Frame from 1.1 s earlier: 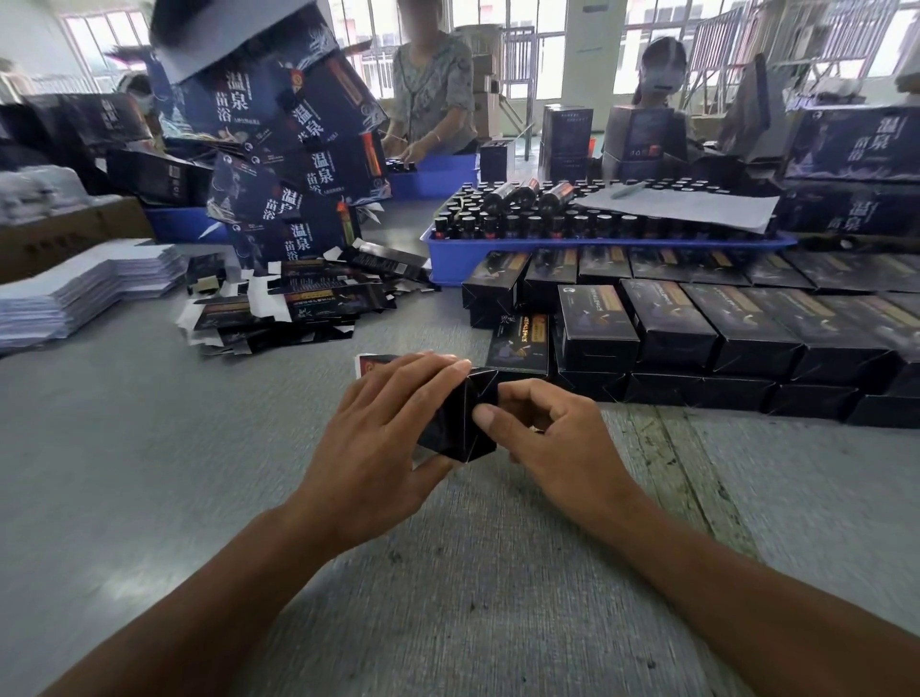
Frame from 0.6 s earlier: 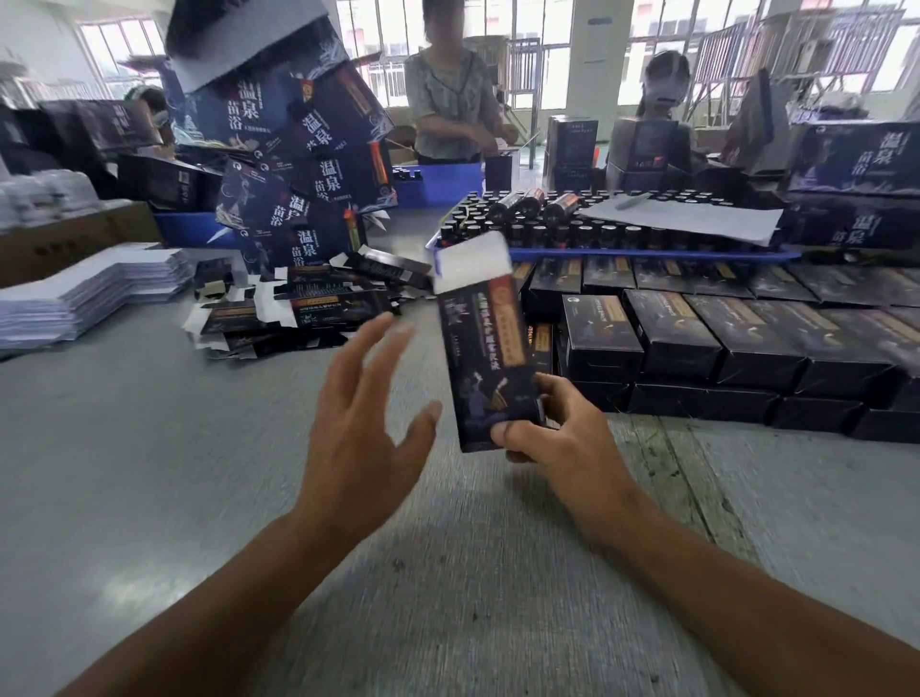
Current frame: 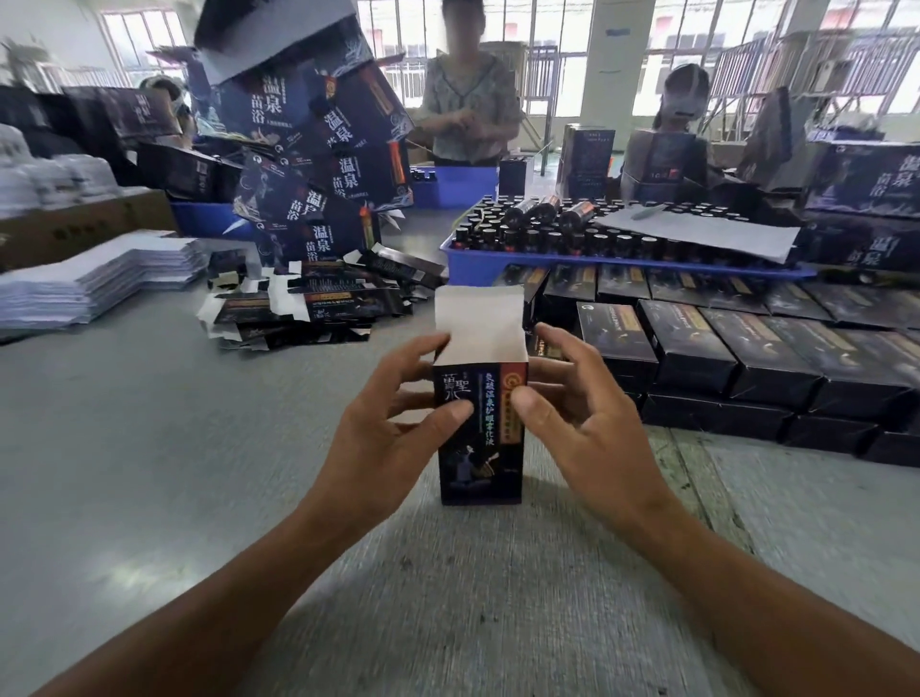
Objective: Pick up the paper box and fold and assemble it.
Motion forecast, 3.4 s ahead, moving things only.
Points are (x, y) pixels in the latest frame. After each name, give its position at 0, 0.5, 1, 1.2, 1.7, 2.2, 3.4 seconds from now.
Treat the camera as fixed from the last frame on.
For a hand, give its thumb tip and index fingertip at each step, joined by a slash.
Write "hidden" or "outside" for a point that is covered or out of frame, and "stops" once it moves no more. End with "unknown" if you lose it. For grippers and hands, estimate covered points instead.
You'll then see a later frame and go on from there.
black printed paper box: (480, 424) (486, 437) (489, 440) (489, 438) (491, 438) (496, 433) (509, 355)
left hand: (460, 405)/(444, 333) (444, 382)/(466, 367) (453, 380)/(464, 362) (447, 379)/(464, 362) (449, 382)/(462, 347) (462, 397)/(478, 364) (430, 395)/(424, 369)
right hand: (518, 387)/(538, 321) (524, 380)/(504, 357) (532, 364)/(517, 339) (527, 375)/(519, 357) (528, 388)/(517, 368) (537, 384)/(526, 360) (509, 412)/(504, 341)

